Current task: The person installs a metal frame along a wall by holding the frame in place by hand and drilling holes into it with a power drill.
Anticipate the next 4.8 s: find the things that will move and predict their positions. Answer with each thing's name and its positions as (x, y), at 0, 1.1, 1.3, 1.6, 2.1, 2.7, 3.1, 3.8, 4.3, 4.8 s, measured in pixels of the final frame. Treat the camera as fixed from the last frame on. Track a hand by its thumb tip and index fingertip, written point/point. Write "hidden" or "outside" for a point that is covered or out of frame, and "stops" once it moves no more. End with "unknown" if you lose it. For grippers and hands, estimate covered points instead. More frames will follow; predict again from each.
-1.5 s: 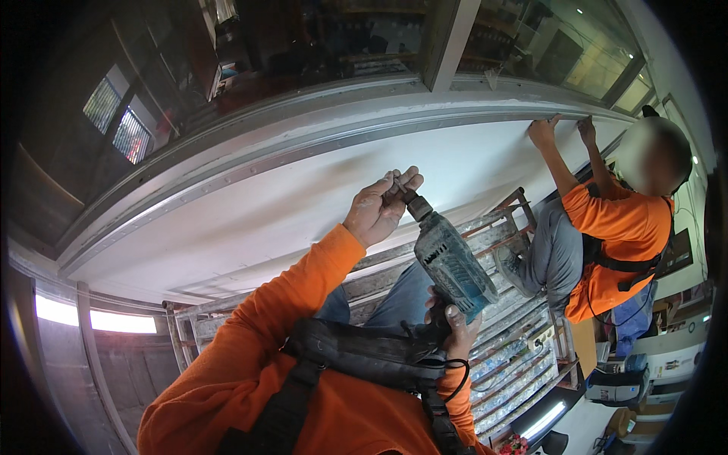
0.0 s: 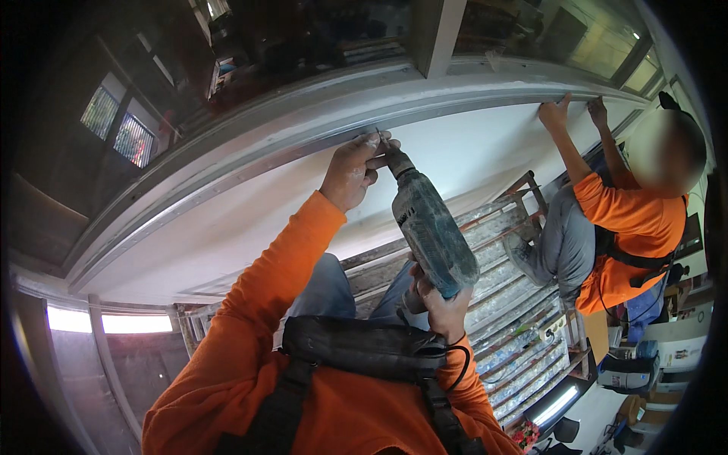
dusty teal power drill: (432, 231) (431, 230) (432, 230) (431, 230) (435, 229) (433, 230) (429, 231) (421, 235) stops
right hand: (421, 282)/(425, 255) (422, 279)/(422, 260) (422, 280)/(423, 260) (421, 280)/(422, 261) (422, 279)/(425, 261) (422, 281)/(422, 266) (417, 283)/(417, 270) (409, 283)/(410, 263) (402, 284)/(401, 268) (402, 285)/(400, 271)

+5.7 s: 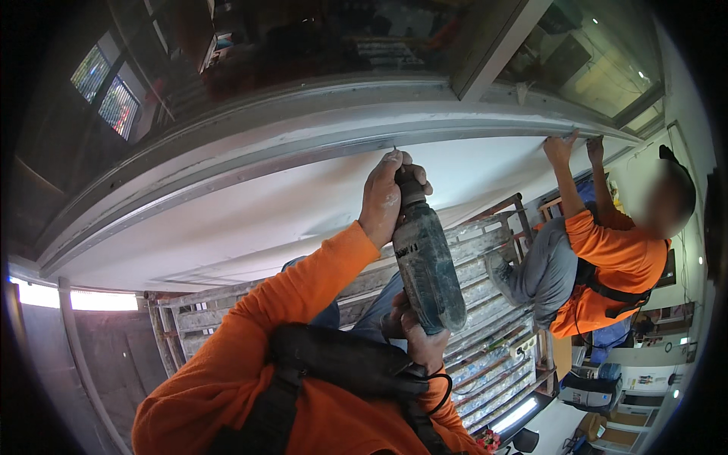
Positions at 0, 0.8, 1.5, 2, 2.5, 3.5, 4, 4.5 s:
left hand: (399, 153)/(412, 162) (399, 154)/(412, 160) (398, 155)/(412, 164) (405, 155)/(416, 164) (403, 157)/(414, 164) (397, 154)/(414, 164) (410, 169)/(428, 172) (434, 190)/(433, 194)

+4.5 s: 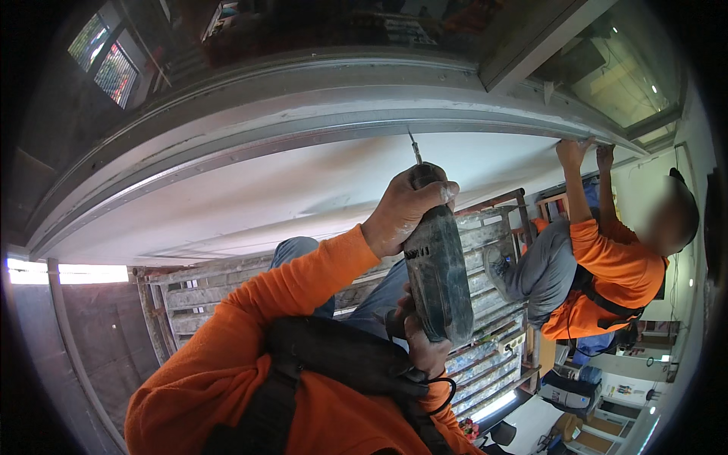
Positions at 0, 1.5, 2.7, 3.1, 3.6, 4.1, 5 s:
left hand: (450, 186)/(448, 190) (453, 189)/(446, 185) (454, 190)/(445, 189) (453, 188)/(444, 189) (454, 187)/(446, 191) (452, 186)/(445, 190) (369, 151)/(414, 159)

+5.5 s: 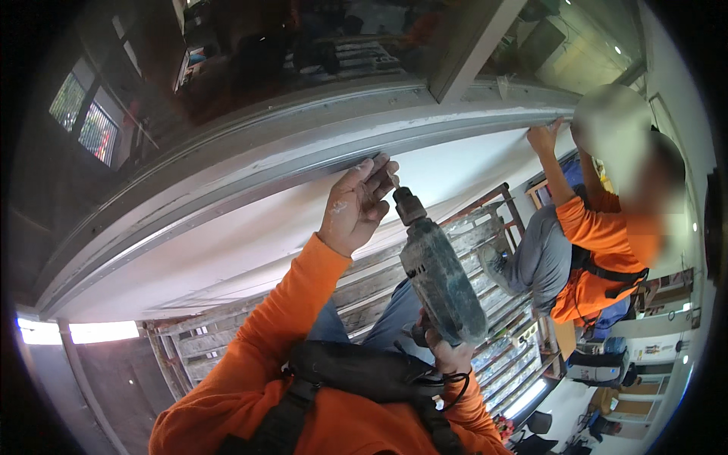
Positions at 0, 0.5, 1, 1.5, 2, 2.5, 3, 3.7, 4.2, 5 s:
dusty teal power drill: (441, 278) (433, 282) (445, 308) (465, 342) (475, 368) (476, 350) (446, 313) (438, 307) (427, 292) (428, 288)
small dark screw: hidden hidden hidden hidden hidden hidden hidden (377, 213) (380, 169) (377, 165)
left hand: (366, 159)/(386, 159) (376, 169)/(387, 172) (344, 153)/(354, 146) (374, 244)/(374, 242) (373, 310)/(374, 306) (368, 289)/(370, 283) (370, 211)/(377, 199) (369, 200)/(375, 198) (388, 182)/(405, 176) (410, 201)/(423, 200)
right hand: (429, 331)/(433, 305) (414, 339)/(422, 313) (426, 354)/(458, 312) (443, 381)/(442, 370) (459, 401)/(463, 378) (463, 384)/(463, 360) (444, 363)/(438, 331) (433, 359)/(427, 328) (411, 339)/(418, 314) (415, 337)/(416, 311)

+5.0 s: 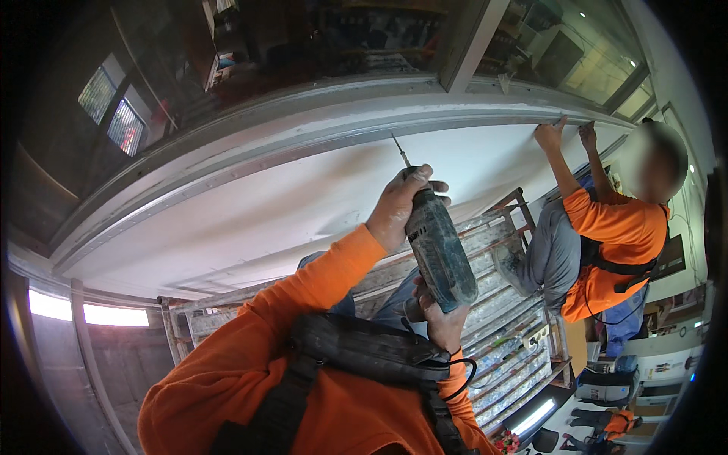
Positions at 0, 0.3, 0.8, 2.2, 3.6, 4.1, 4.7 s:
dusty teal power drill: (438, 248) (439, 249) (441, 249) (440, 247) (443, 243) (443, 239) (467, 224)
small dark screw: (395, 139) (394, 138) (395, 139) (394, 138) (404, 158) hidden hidden
left hand: (421, 168)/(434, 171) (432, 176)/(431, 178) (440, 178)/(433, 182) (435, 176)/(428, 180) (342, 115)/(361, 119) (262, 135)/(298, 136) (201, 147)/(255, 145)
right hand: (425, 295)/(427, 273) (424, 296)/(427, 272) (426, 295)/(426, 275) (430, 297)/(427, 279) (431, 290)/(439, 262) (426, 287)/(439, 256) (469, 266)/(472, 239)

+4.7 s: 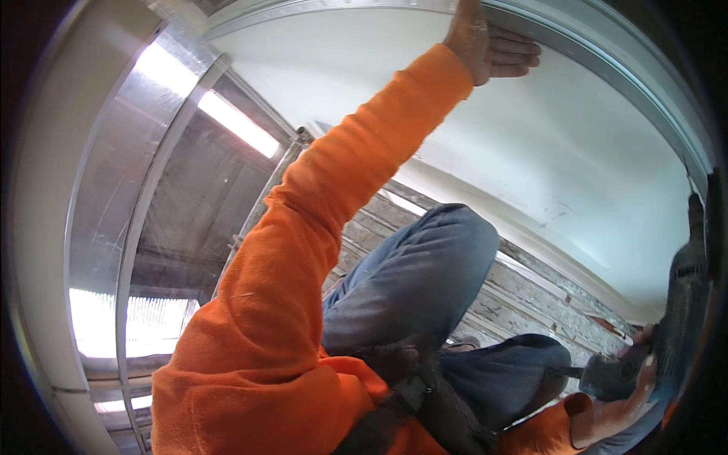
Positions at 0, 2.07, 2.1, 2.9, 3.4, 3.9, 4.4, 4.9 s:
dusty teal power drill: (680, 307) (660, 305) (661, 305) (662, 295) (661, 295) (655, 288) (649, 296) (655, 305)
left hand: outside/(526, 39) outside/(428, 12) outside/(429, 12) outside/(423, 10) outside/(436, 7) outside/(420, 9) outside/(469, 17) outside/(463, 21)
right hand: (652, 357)/(666, 329) (616, 342)/(678, 313) (616, 344)/(678, 313) (608, 337)/(675, 311) (608, 336)/(674, 310) (604, 332)/(672, 304) (599, 346)/(646, 317) (610, 353)/(637, 326)

